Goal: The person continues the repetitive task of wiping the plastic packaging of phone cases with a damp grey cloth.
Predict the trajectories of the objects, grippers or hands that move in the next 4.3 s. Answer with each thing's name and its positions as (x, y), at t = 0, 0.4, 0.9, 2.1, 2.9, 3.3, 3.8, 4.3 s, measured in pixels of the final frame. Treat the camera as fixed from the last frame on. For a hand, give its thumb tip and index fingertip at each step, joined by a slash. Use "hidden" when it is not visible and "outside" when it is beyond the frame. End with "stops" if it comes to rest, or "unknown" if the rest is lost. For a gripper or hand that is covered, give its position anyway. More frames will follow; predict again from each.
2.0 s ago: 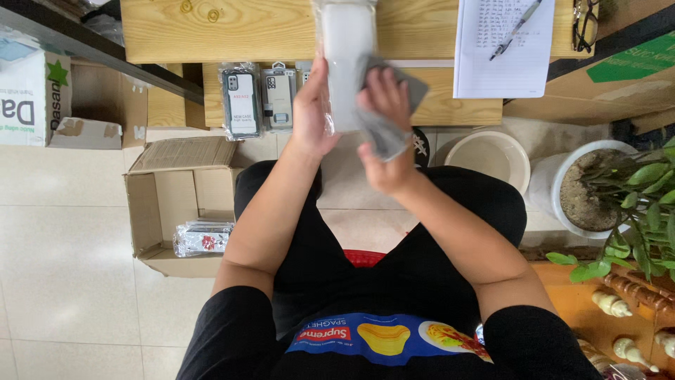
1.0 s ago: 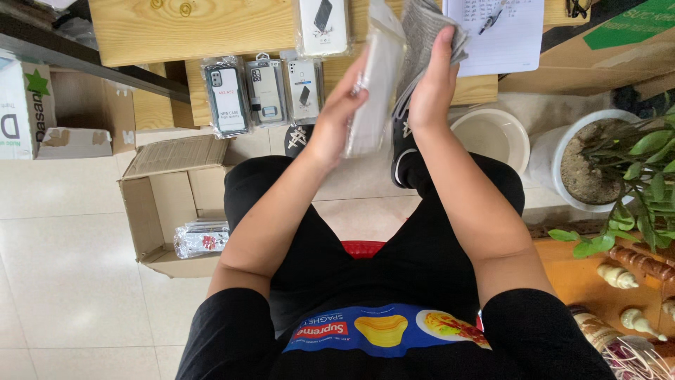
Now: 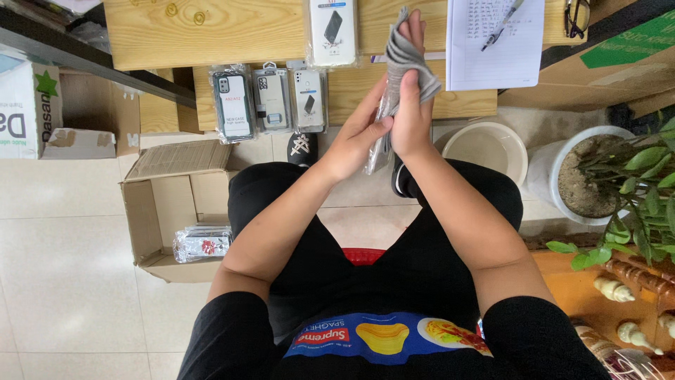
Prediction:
white phone case in clear plastic packaging: (385, 106) (326, 68) (323, 60) (332, 62) (343, 76) (369, 76) (376, 88) (350, 71)
grey cloth: (408, 65) (388, 96) (348, 133) (358, 128) (399, 88) (363, 96) (434, 64) (395, 84)
left hand: (392, 124)/(391, 79) (333, 87)/(321, 31) (318, 80)/(306, 41) (331, 89)/(314, 51) (330, 74)/(343, 57) (328, 86)/(372, 65) (366, 106)/(366, 67) (343, 92)/(344, 60)
right hand: (411, 79)/(405, 30) (414, 102)/(394, 79) (355, 160)/(334, 107) (369, 148)/(345, 96) (402, 125)/(394, 63) (339, 128)/(343, 80) (458, 44)/(460, 43) (380, 102)/(386, 52)

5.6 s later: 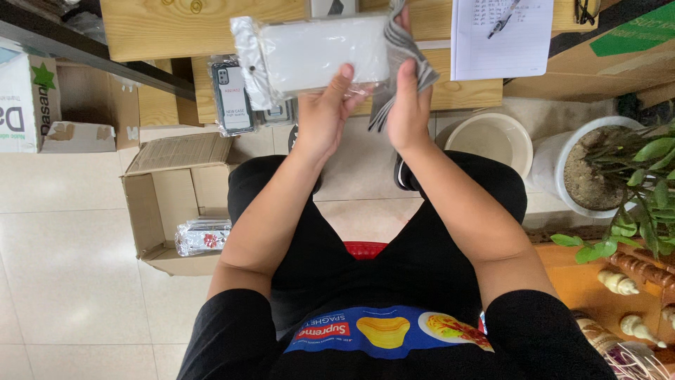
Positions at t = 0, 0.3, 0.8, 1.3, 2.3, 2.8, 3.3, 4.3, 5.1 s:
white phone case in clear plastic packaging: (314, 57) (287, 44) (309, 42) (374, 108) (343, 109) (355, 93) (360, 130) (357, 133) (355, 125)
grey cloth: (401, 65) (367, 98) (361, 92) (400, 61) (360, 90) (405, 61) (374, 84) (370, 85) (395, 81)
left hand: (350, 73)/(354, 73) (318, 54)/(325, 62) (297, 49)/(333, 29) (382, 109)/(391, 66) (354, 98)/(344, 109) (355, 90)/(358, 66) (367, 111)/(372, 99) (362, 115)/(357, 108) (350, 116)/(359, 60)
right hand: (407, 66)/(404, 26) (371, 105)/(370, 64) (345, 147)/(332, 93) (394, 78)/(392, 25) (341, 129)/(327, 90) (410, 57)/(393, 57) (360, 117)/(343, 76) (365, 119)/(341, 88) (394, 93)/(376, 61)

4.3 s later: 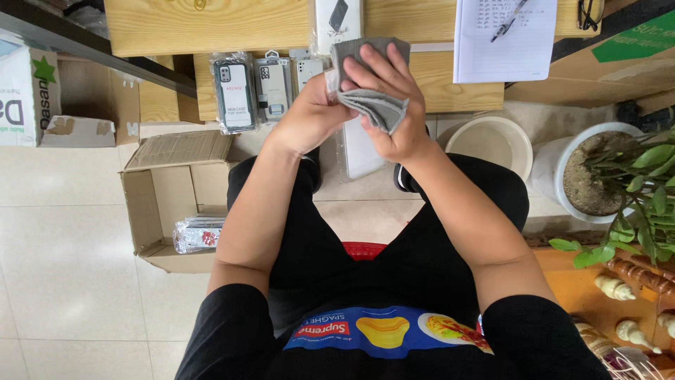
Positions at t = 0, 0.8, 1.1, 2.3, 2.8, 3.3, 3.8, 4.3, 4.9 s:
white phone case in clear plastic packaging: (358, 132) (356, 125) (344, 99) (364, 127) (368, 112) (332, 79) (321, 52) (367, 53) (375, 84)
grey cloth: (371, 84) (397, 81) (407, 66) (370, 97) (408, 67) (381, 97) (386, 75) (367, 82) (442, 45)
left hand: (363, 115)/(358, 107) (351, 115)/(361, 59) (339, 96)/(341, 37) (368, 90)/(368, 50) (363, 104)/(366, 57) (311, 51)/(322, 33) (300, 40)/(297, 5) (339, 77)/(377, 55) (371, 96)/(372, 49)
right hand: (366, 118)/(343, 87) (396, 93)/(378, 60) (432, 58)/(417, 71) (370, 124)/(340, 96) (414, 57)/(410, 49) (361, 94)/(362, 91) (372, 106)/(369, 66) (345, 114)/(348, 62) (447, 65)/(423, 27)

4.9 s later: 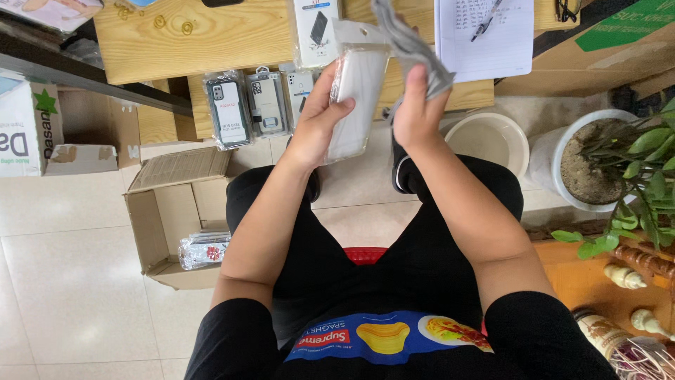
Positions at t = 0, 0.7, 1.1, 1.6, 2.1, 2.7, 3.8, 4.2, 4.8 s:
white phone case in clear plastic packaging: (355, 93) (295, 65) (251, 96) (273, 76) (340, 100) (308, 76) (310, 58) (319, 50) (326, 34)
grey cloth: (411, 53) (388, 65) (353, 105) (327, 136) (400, 71) (389, 77) (394, 70) (354, 114) (397, 76)
left hand: (353, 105)/(350, 60) (275, 65)/(271, 31) (230, 70)/(283, 48) (288, 67)/(261, 36) (376, 101)/(342, 53) (314, 70)/(324, 65) (323, 78)/(313, 90) (320, 73)/(319, 63) (307, 27)/(311, 23)
right hand: (417, 72)/(392, 36) (407, 55)/(395, 70) (367, 84)/(369, 91) (329, 147)/(314, 108) (421, 66)/(393, 47) (416, 83)/(398, 47) (412, 56)/(388, 43) (363, 96)/(353, 88) (433, 50)/(426, 46)

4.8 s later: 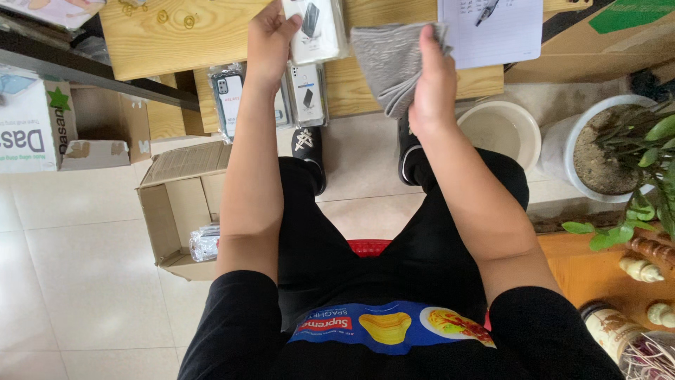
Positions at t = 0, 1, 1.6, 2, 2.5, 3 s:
white phone case in clear plastic packaging: (314, 21) (288, 17) stops
grey cloth: (394, 63) (397, 60) (349, 58) (348, 59) (346, 70) (335, 88)
left hand: (303, 16)/(306, 12) (340, 24)/(344, 32) (331, 54)/(327, 57) (334, 55)/(321, 58) (327, 58)/(317, 62) (282, 41)/(293, 65)
right hand: (430, 36)/(424, 31) (419, 52)/(407, 39) (377, 53)/(395, 14) (390, 53)/(392, 40) (395, 59)/(404, 30) (364, 70)/(341, 71)

